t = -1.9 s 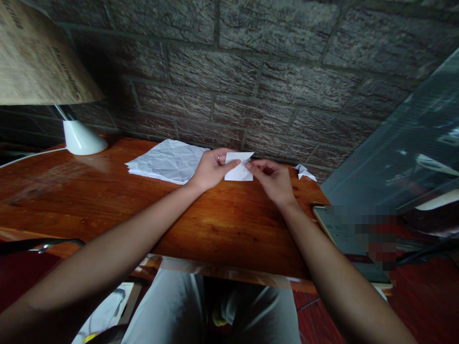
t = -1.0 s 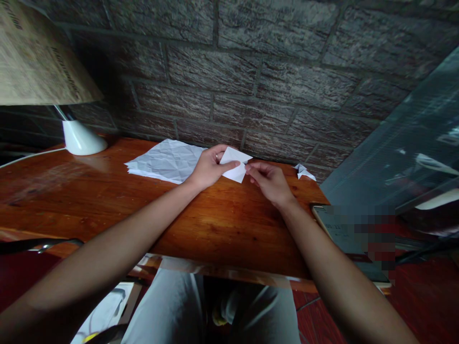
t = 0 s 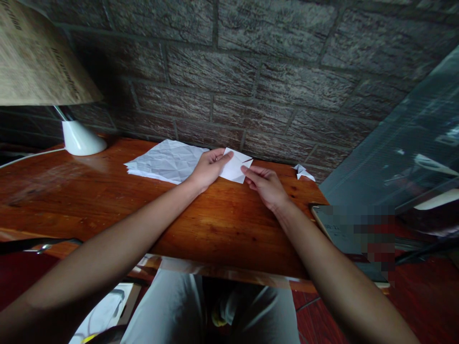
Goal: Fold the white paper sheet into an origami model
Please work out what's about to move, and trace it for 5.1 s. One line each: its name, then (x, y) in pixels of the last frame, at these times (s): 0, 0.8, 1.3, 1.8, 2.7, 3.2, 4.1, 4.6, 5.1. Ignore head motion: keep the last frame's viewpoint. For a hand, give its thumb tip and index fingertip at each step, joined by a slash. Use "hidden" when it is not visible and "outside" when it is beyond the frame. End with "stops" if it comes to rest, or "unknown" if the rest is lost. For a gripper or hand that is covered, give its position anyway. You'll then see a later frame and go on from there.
folded white origami paper square: (236, 165) (233, 168) (235, 168) (236, 168) (239, 170) (240, 171) (241, 174) (246, 175) (243, 178)
left hand: (238, 153)/(236, 157) (234, 150)/(227, 162) (241, 160)/(234, 165) (225, 137)/(228, 154) (241, 159)/(236, 157) (241, 159)/(236, 158) (238, 158)/(235, 158) (238, 168)/(235, 168) (237, 176)/(237, 172)

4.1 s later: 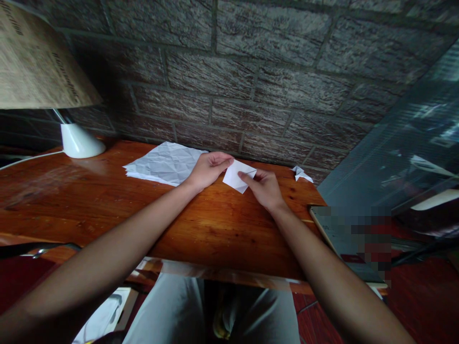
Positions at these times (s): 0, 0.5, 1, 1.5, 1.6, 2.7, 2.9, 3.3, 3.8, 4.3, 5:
folded white origami paper square: (240, 176) (245, 177) (242, 179) (240, 186) (241, 185) (241, 180) (240, 181) (241, 180) (240, 179) (238, 177) (240, 175)
left hand: (237, 160)/(234, 160) (237, 170)/(234, 170) (236, 178)/(236, 174) (231, 186)/(228, 191) (231, 187)/(228, 191) (235, 170)/(230, 171) (236, 171)/(230, 171) (236, 172)/(229, 170) (238, 166)/(230, 170) (237, 162)/(227, 167) (242, 167)/(233, 172)
right hand: (237, 173)/(237, 175) (241, 172)/(238, 173) (238, 175)/(236, 177) (237, 182)/(236, 185) (237, 182)/(236, 185) (238, 177)/(236, 178) (237, 177)/(236, 177) (238, 177)/(236, 176) stops

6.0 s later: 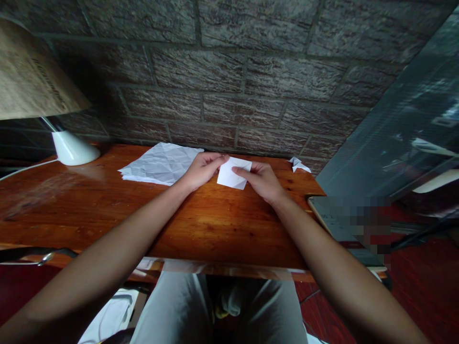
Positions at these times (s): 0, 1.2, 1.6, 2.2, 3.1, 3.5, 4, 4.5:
folded white origami paper square: (235, 173) (236, 171) (234, 186) (228, 180) stops
left hand: (231, 158)/(223, 168) (236, 165)/(234, 167) (239, 177)/(238, 174) (237, 168)/(233, 166) stops
right hand: (232, 168)/(230, 168) (233, 167)/(235, 160) (239, 160)/(239, 165) (238, 168)/(235, 165) (236, 173)/(233, 170) (236, 170)/(233, 171) stops

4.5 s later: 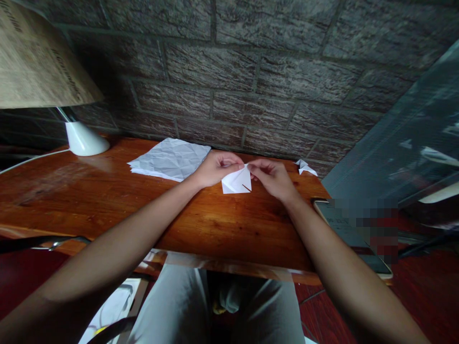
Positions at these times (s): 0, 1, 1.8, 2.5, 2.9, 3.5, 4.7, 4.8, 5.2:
folded white origami paper square: (237, 180) (237, 178) (237, 176) (243, 172) (253, 179) (249, 179) (244, 172) stops
left hand: (246, 168)/(243, 167) (247, 173)/(244, 167) (247, 171)/(244, 164) (244, 166)/(242, 159) (247, 171)/(246, 171) (247, 169)/(241, 166) (244, 157)/(242, 159) (243, 157)/(240, 159) (240, 151)/(236, 160)
right hand: (245, 166)/(244, 170) (247, 167)/(246, 168) (247, 163)/(247, 168) (253, 161)/(251, 163) (252, 163)/(250, 165) (246, 163)/(243, 164) (237, 175)/(241, 157) (237, 174)/(242, 155) (235, 175)/(244, 154)

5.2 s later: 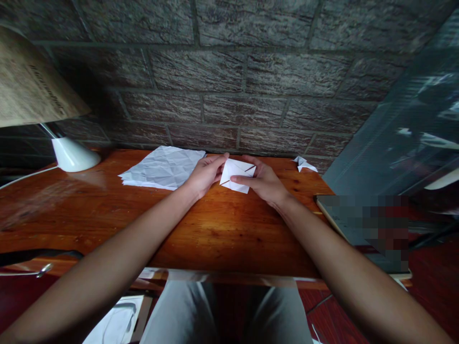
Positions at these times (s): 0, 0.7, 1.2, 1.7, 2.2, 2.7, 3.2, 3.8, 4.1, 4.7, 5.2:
left hand: (233, 152)/(231, 162) (237, 156)/(239, 160) (240, 163)/(236, 160) (244, 166)/(241, 167) (244, 171)/(244, 172) (244, 174)/(244, 173) (243, 170)/(245, 172) (243, 170)/(244, 172) (242, 171)/(244, 172) (244, 171)/(244, 174) (245, 174)/(244, 173)
right hand: (230, 178)/(239, 156) (231, 175)/(232, 165) (236, 170)/(237, 163) (239, 167)/(239, 170) stops

